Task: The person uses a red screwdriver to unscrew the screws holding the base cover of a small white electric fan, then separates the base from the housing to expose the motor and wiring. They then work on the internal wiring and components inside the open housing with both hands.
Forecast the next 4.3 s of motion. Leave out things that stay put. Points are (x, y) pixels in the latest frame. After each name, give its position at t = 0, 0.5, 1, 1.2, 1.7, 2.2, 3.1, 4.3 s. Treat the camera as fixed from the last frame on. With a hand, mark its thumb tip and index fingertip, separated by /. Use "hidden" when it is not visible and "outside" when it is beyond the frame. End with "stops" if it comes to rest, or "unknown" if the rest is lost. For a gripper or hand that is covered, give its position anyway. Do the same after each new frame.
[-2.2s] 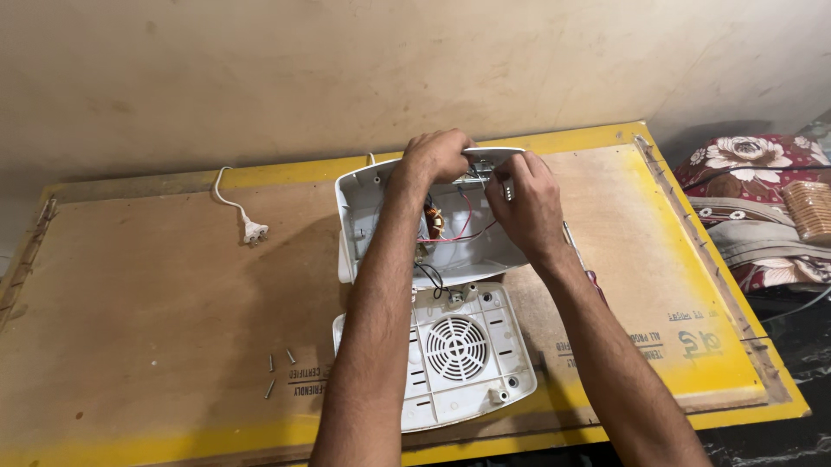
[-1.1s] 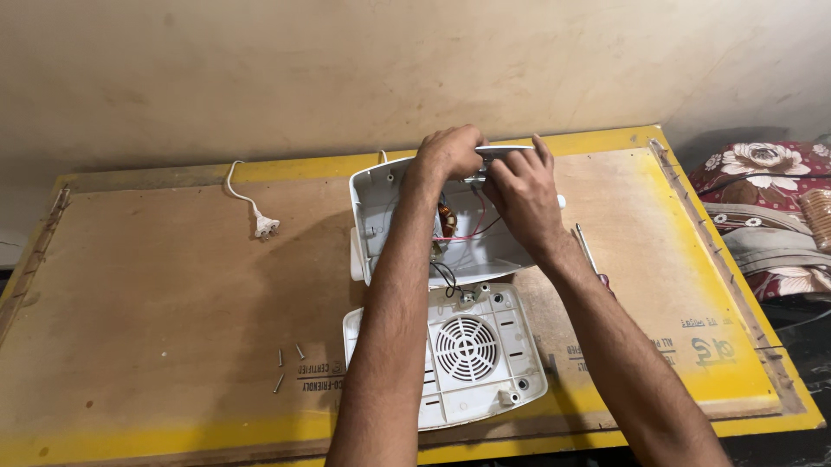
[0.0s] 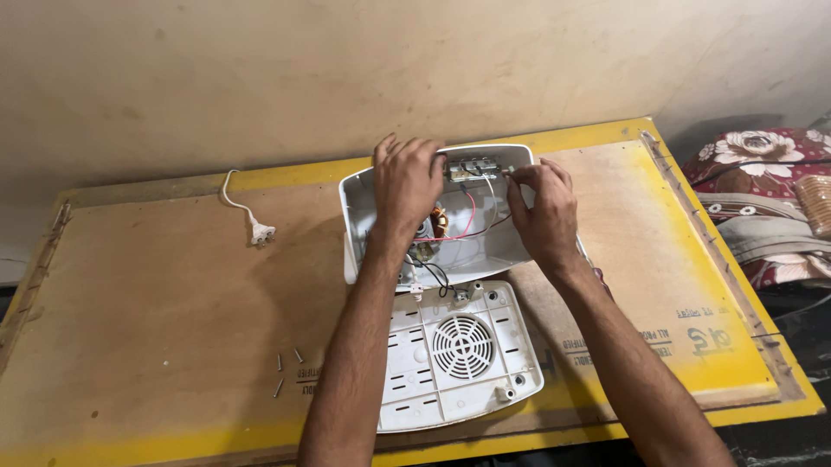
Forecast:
right hand: (510, 181)/(517, 176) (530, 174)/(541, 144) (520, 170)/(521, 163) (500, 170)/(503, 162) (494, 177)/(497, 167) (492, 168)/(504, 156) (491, 174)/(505, 141) (473, 183)/(474, 168)

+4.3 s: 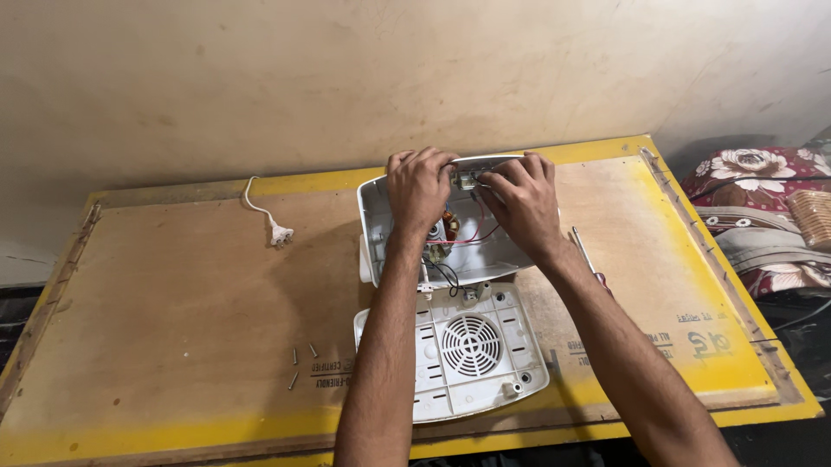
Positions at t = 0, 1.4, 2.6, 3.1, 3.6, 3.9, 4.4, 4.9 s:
thin white wire: hidden (481, 238) (490, 252) (488, 251) hidden hidden hidden hidden
left hand: (452, 164)/(455, 158) (454, 163)/(450, 150) (497, 302)/(504, 289) (495, 294)/(494, 279) (462, 171)/(453, 143) (460, 171)/(468, 149) (463, 170)/(468, 167) (464, 172)/(469, 170)
right hand: (480, 193)/(481, 179) (510, 249)/(508, 234) (515, 302)/(519, 289) (508, 301)/(521, 271) (502, 192)/(502, 174) (488, 181)/(491, 171) (487, 183)/(493, 171) (488, 187)/(493, 177)

